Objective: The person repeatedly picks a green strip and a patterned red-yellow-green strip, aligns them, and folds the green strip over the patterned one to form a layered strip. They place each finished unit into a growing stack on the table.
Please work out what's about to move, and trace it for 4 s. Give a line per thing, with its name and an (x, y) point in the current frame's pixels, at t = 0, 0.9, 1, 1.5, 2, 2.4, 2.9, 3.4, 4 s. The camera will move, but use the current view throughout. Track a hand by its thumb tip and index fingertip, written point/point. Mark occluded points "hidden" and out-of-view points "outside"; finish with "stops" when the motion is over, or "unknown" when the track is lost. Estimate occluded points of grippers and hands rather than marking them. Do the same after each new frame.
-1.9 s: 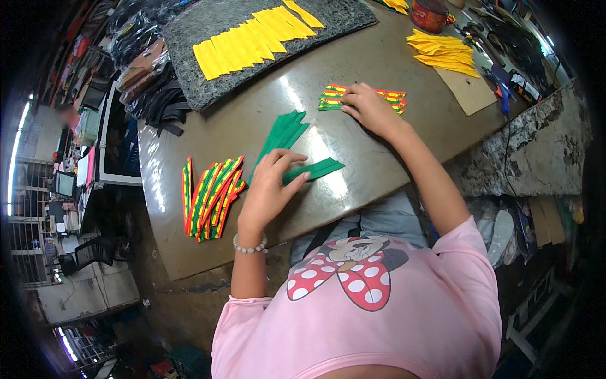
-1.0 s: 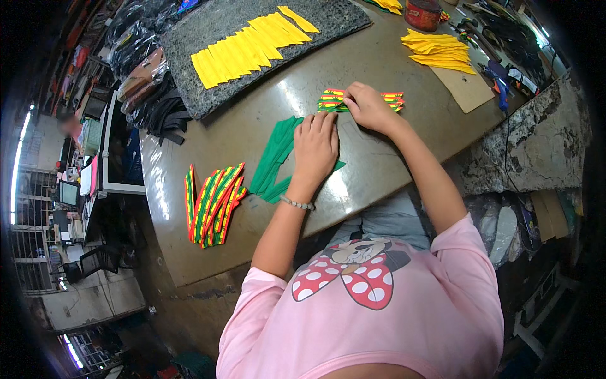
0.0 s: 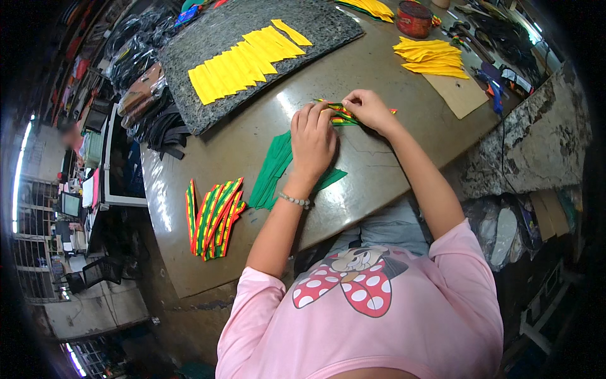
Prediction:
green zipper strip: (324, 181) (324, 181) (324, 181) (324, 181) (324, 181) (324, 181) (324, 181) (319, 206) (302, 209)
red-yellow-green patterned strip: (345, 112) (408, 65) (427, 63) (373, 150) (431, 131) (492, 202) (338, 232) (335, 224) (308, 216)
red-yellow-green patterned strip: hidden (399, 65) (418, 61) (361, 152) (358, 117) (332, 117) stops
left hand: (332, 129)/(334, 111) (333, 134)/(334, 116) (332, 129)/(331, 113) (354, 126)/(355, 128) (337, 101)/(344, 105) (309, 103)/(278, 88) (325, 218)/(325, 209) (294, 221)/(287, 210) (291, 226)/(286, 214)
right hand: (341, 102)/(344, 104) (416, 56)/(412, 55) (435, 59)/(429, 55) (368, 131)/(360, 122) (467, 127)/(460, 114) (502, 163)/(498, 141) (339, 230)/(338, 226) (322, 229)/(332, 225) (301, 219)/(311, 216)

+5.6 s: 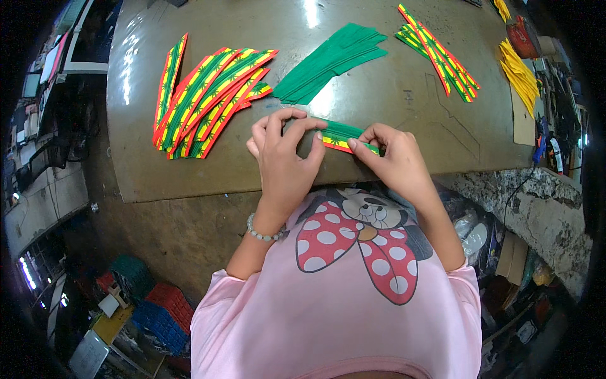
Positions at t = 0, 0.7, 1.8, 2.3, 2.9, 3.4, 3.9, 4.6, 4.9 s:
red-yellow-green patterned strip: (352, 147) (349, 146) (348, 149) (352, 148) (354, 149) (359, 152) (359, 156) (365, 158) (360, 155)
left hand: (317, 139)/(320, 129) (315, 157)/(325, 133) (320, 163)/(338, 138) (327, 167)/(344, 141) (327, 167)/(344, 141) (337, 169)/(357, 145) (338, 172)/(364, 149) (355, 179)/(370, 152) (354, 179)/(373, 154)
right hand: (351, 143)/(363, 145) (351, 141)/(365, 147) (352, 143)/(365, 149) (368, 151)/(381, 155) (377, 150)/(384, 156) (380, 154)/(388, 161) (384, 156)/(393, 163) (394, 161)/(400, 168) (393, 160)/(400, 167)

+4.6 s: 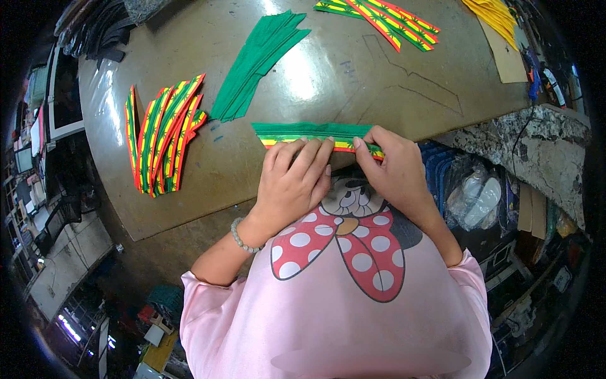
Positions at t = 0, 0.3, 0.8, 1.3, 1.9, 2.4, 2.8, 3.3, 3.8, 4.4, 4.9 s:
green zipper strip: (315, 130) (314, 129) (317, 128) (316, 131) (315, 131) (333, 122) (348, 133) (342, 130) stops
red-yellow-green patterned strip: (331, 145) (326, 144) (318, 143) (318, 143) (323, 142) (347, 144) (345, 118) (337, 115) stops
red-yellow-green patterned strip: (375, 19) (375, 19) (375, 19) (375, 19) (375, 19) (375, 19) outside (381, 2) (363, 30) (446, 93) (388, 143)
bunch of patterned strips: (386, 19) (386, 19) (386, 19) (386, 19) (386, 19) (386, 19) (386, 19) (408, 30) (388, 37) (383, 23) (383, 23)
left hand: (323, 170)/(328, 140) (322, 170)/(332, 141) (333, 170)/(347, 138) (331, 165)/(351, 139) (330, 161)/(357, 138) (330, 166)/(347, 136) (333, 154)/(333, 122) (324, 145)/(327, 118) (327, 41)/(341, 23) (368, 35)/(363, 17) (365, 80)/(359, 72)
right hand: (357, 142)/(369, 147) (355, 141)/(368, 146) (370, 141)/(382, 148) (370, 136)/(382, 147) (383, 160)/(371, 137) (364, 124)/(337, 106) outside outside outside (473, 50)/(455, 43) (397, 96)/(346, 118)

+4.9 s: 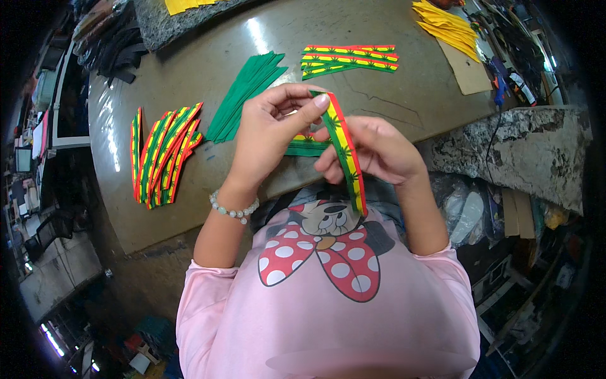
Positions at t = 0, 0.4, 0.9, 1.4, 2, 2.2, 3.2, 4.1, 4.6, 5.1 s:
green zipper strip: (305, 150) (305, 150) (295, 145) (294, 149) (291, 146) (292, 146) (302, 150) stops
red-yellow-green patterned strip: (305, 138) (305, 138) (288, 138) (291, 140) (289, 138) (290, 138) (303, 141) stops
red-yellow-green patterned strip: (347, 152) (309, 183) (285, 153) (284, 156) (282, 156) (282, 156) (295, 160) (302, 161) (307, 164) (309, 161)
left hand: (324, 101)/(322, 97) (265, 157)/(263, 147) (267, 158)/(264, 139) (262, 157)/(263, 141) (266, 157)/(263, 139) (267, 157)/(262, 140) (271, 181)/(280, 154) (284, 184)/(291, 158) (285, 189)/(295, 161) (291, 189)/(300, 159)
right hand: (351, 112)/(312, 135) (318, 182)/(320, 185) (290, 151)/(298, 153) (288, 155)/(296, 157) (289, 155)/(301, 155) (289, 155)/(301, 155) (307, 157)/(321, 160) (316, 158)/(331, 160) (323, 159)/(335, 161) (321, 158)/(334, 157)

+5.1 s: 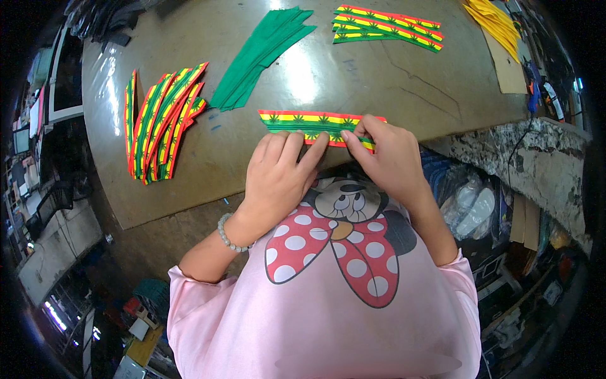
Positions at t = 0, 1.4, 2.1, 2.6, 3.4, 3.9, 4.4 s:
green zipper strip: (324, 127) (326, 125) (325, 127) (326, 124) (324, 125) (330, 122) (359, 127)
red-yellow-green patterned strip: (323, 117) (323, 115) (322, 118) (323, 114) (321, 115) (325, 111) (359, 118)
red-yellow-green patterned strip: (333, 139) (335, 136) (333, 138) (311, 135) (327, 136) (335, 133) (358, 137)
left hand: (307, 167)/(321, 135) (345, 162)/(354, 137) (347, 163)/(358, 138) (360, 159)/(368, 135) (356, 162)/(371, 136) (270, 143)/(271, 126) (346, 126)/(345, 104)
right hand: (346, 136)/(360, 136) (373, 135)/(388, 137) (380, 138)/(393, 139) (386, 139)/(395, 143) (393, 142)/(402, 136) (387, 162)/(381, 129) (398, 119)/(399, 110)

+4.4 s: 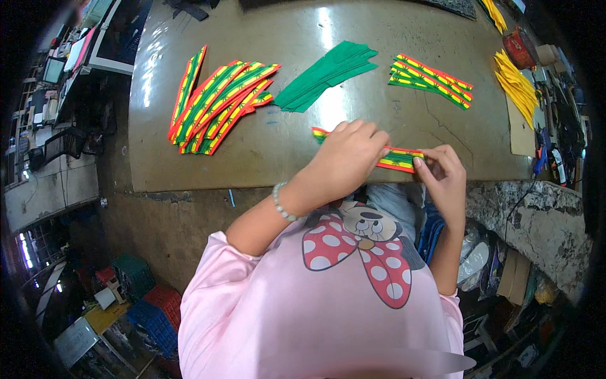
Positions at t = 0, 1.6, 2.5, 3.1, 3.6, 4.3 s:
pile of green zipper strips: (325, 75) (350, 102) (317, 87) stops
green zipper strip: hidden (375, 121) (428, 151) stops
red-yellow-green patterned strip: hidden hidden (447, 81) (442, 78) (419, 69) (481, 82)
left hand: (383, 153)/(386, 136) (333, 122)/(331, 105) (381, 94)/(391, 78) (375, 96)/(383, 81) (379, 96)/(390, 81) (380, 95)/(389, 80)
right hand: (423, 159)/(425, 152) (363, 125)/(372, 116) (402, 74)/(400, 69) (384, 67)/(386, 62) (399, 62)/(401, 56) (515, 90)/(514, 81)

